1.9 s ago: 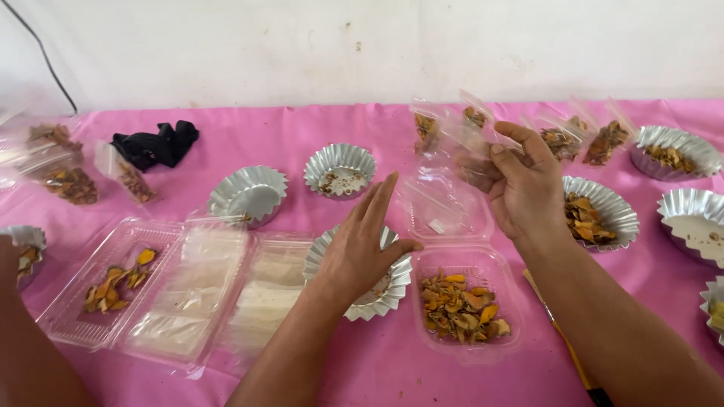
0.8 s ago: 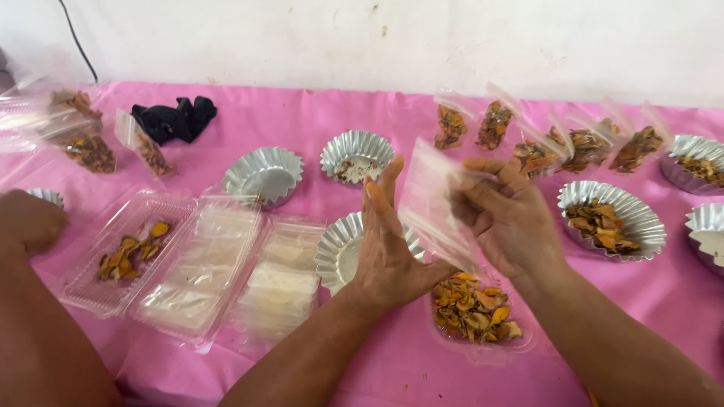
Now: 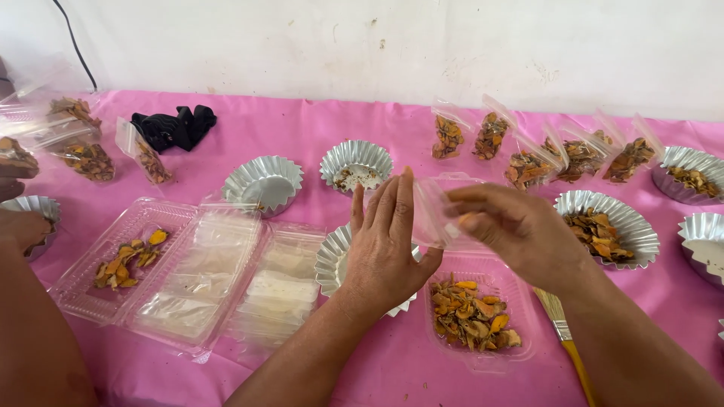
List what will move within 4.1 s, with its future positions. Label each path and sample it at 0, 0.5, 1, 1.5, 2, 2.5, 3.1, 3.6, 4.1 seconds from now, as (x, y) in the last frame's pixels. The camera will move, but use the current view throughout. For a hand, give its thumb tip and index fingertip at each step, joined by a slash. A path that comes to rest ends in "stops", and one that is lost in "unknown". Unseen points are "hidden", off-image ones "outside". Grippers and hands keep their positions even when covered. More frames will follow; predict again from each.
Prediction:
small clear zip bag: (432, 213) (443, 223) (470, 200) (461, 221) (439, 222) (457, 208) (457, 234) (461, 239) (486, 232)
left hand: (435, 247)/(406, 174) (440, 258)/(421, 179) (466, 270)/(444, 210) (445, 241)/(451, 225) (404, 223)/(417, 211) (442, 235)/(450, 210) (439, 273)/(443, 193) (444, 254)/(445, 207) (463, 300)/(420, 174)
right hand: (461, 225)/(446, 201) (445, 226)/(449, 231) (434, 236)/(457, 249) (449, 228)/(453, 256) (438, 244)/(448, 269) (460, 218)/(473, 241) (454, 246)/(446, 244) (443, 252)/(445, 258) (464, 247)/(458, 249)

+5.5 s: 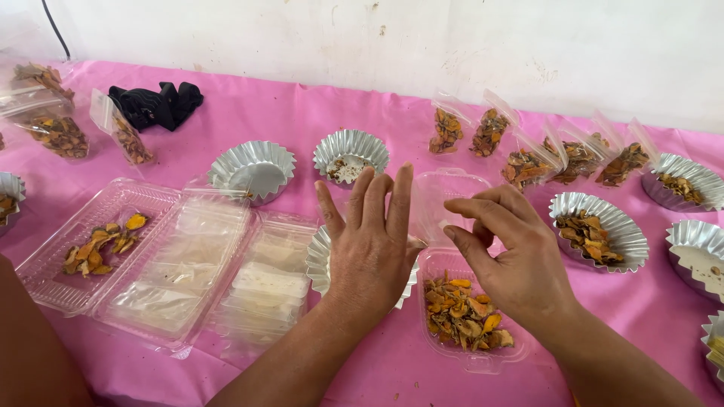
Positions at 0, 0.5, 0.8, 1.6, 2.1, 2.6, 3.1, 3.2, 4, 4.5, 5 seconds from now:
small clear zip bag: (430, 217) (428, 235) (443, 227) (453, 225) (449, 225) (433, 223) (419, 211) (408, 204) (269, 144) (257, 138) (358, 166)
fluted metal tin: (361, 263) (361, 263) (361, 263) (361, 263) (361, 263) (361, 263) (361, 263) (361, 263) (358, 251) (350, 152) (352, 135)
left hand: (415, 246)/(403, 169) (393, 229)/(412, 177) (405, 226)/(427, 186) (427, 245)/(435, 179) (422, 230)/(442, 183) (426, 230)/(423, 182) (420, 231)/(413, 174) (412, 219)/(398, 172) (307, 157)/(228, 110) (294, 151)/(201, 113) (366, 191)/(333, 118)
right hand: (448, 230)/(447, 205) (430, 254)/(416, 227) (435, 250)/(426, 243) (478, 276)/(425, 214) (469, 279)/(431, 193) (437, 276)/(415, 216) (527, 198)/(513, 185) (498, 201)/(489, 178) (394, 286)/(392, 305) (369, 182)/(370, 192) (362, 175)/(363, 166)

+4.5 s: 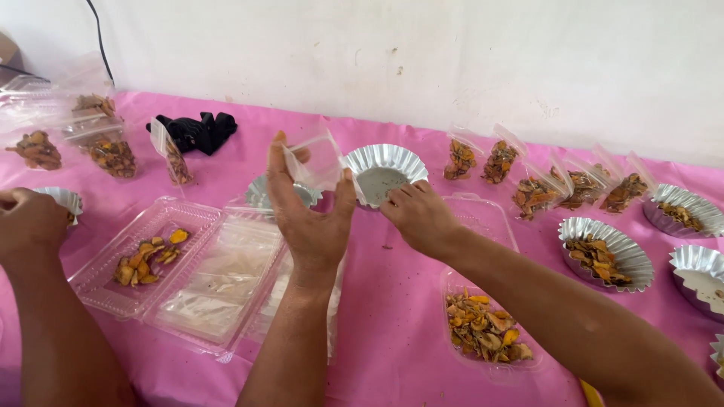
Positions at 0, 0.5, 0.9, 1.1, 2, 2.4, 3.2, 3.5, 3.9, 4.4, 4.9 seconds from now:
small clear zip bag: (317, 162) (396, 188) (416, 213) (430, 224) (440, 242) (435, 245) (439, 253) (437, 251) (434, 252) (442, 245) (450, 250)
fluted metal tin: (382, 176) (380, 162) stops
pinch of dried turmeric slices: hidden hidden hidden hidden hidden hidden hidden (485, 304) (494, 282) (518, 215) (476, 243)
left hand: (346, 173)/(273, 140) (402, 209)/(377, 146) (417, 233)/(416, 180) (422, 246)/(426, 197) (437, 264)/(439, 214) (432, 272)/(442, 213) (436, 289)/(449, 225) (435, 285)/(444, 222) (435, 284)/(441, 221) (455, 283)/(444, 216) (468, 286)/(455, 221)
right hand: (395, 203)/(397, 212) (386, 198)/(386, 190) (439, 179)/(433, 170) (456, 222)/(445, 204) (447, 237)/(443, 240) (525, 254)/(513, 241) (480, 322)/(462, 298) (486, 316)/(473, 302) (495, 290)/(473, 273) (517, 224)/(526, 198) (468, 254)/(470, 236)

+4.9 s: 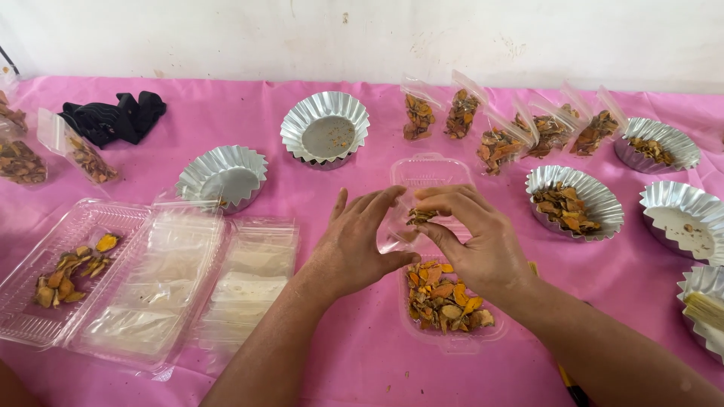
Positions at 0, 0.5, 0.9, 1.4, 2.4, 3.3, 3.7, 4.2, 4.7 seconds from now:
small clear zip bag: (398, 224) (398, 227) (405, 238) (351, 214) (386, 218) (400, 221) (404, 222) (405, 227) (384, 211)
pinch of dried turmeric slices: (421, 215) (399, 218) (380, 221) (355, 225) hidden hidden hidden hidden hidden
pinch of dried turmeric slices: hidden hidden hidden hidden (434, 267) (418, 209) (407, 219) hidden hidden
left hand: (420, 261)/(402, 189) (419, 261)/(404, 189) (415, 271)/(413, 198) (319, 181)/(367, 157) (392, 246)/(384, 184) (419, 254)/(400, 188) (420, 257)/(404, 188) (428, 258)/(415, 194) (402, 238)/(380, 179)
right hand: (413, 228)/(413, 208) (410, 245)/(403, 231) (393, 268)/(389, 226) (432, 217)/(423, 192) (436, 282)/(419, 259) (422, 223)/(424, 205) (416, 241)/(409, 234) (424, 235)/(401, 233) (441, 275)/(432, 261)

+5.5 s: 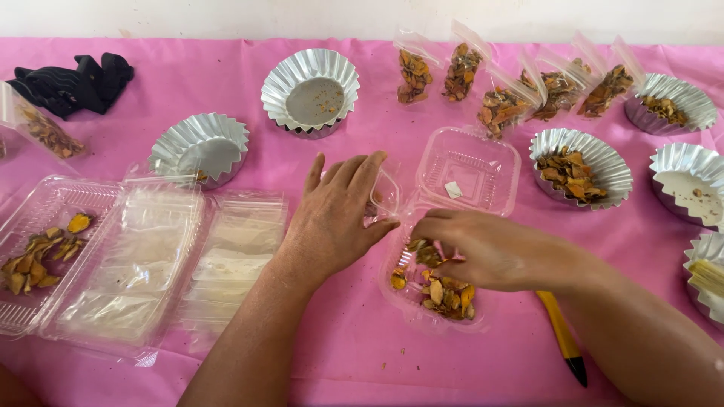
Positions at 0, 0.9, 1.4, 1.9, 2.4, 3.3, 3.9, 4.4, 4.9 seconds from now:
small clear zip bag: (384, 194) (408, 206) (351, 165) (285, 128) (310, 134) (358, 167) (368, 185) (372, 165) (380, 172)
pinch of dried turmeric slices: (427, 251) (415, 205) (355, 158) (285, 123) (310, 129) hidden hidden hidden hidden
single dried turmeric slice: hidden (298, 205) (315, 176) (336, 140) (363, 94) hidden hidden hidden hidden
left hand: (392, 227)/(381, 155) (424, 242)/(410, 170) (381, 187)/(340, 119) (322, 140)/(248, 85) (350, 153)/(279, 88) (391, 189)/(365, 131) (407, 214)/(345, 126) (393, 199)/(350, 126) (388, 208)/(366, 139)
right hand: (439, 273)/(415, 244) (446, 205)/(423, 202) (477, 169)/(443, 142) (306, 200)/(309, 203) (378, 107)/(377, 92) (342, 178)/(362, 194) (365, 164)/(382, 179) (384, 176)/(379, 174) (390, 186)/(385, 205)

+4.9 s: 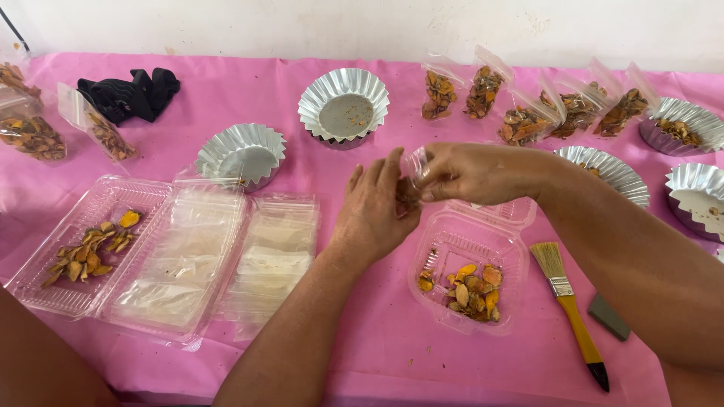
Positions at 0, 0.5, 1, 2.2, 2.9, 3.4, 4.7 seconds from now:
small clear zip bag: (411, 181) (410, 175) (417, 179) (419, 186) (429, 188) (431, 186) (431, 207)
pinch of dried turmeric slices: hidden (477, 291) (462, 291) (501, 204) (441, 184) (441, 182) (432, 206)
left hand: (416, 215)/(397, 150) (427, 196)/(395, 138) (436, 206)/(402, 138) (434, 212)/(405, 145) (437, 224)/(416, 153) (439, 222)/(415, 152) (436, 232)/(428, 155)
right hand: (421, 192)/(415, 210) (488, 250)/(473, 234) (475, 304)/(451, 282) (501, 206)/(476, 195) (458, 150)/(464, 155) (459, 150)/(446, 149) (448, 210)/(423, 202)

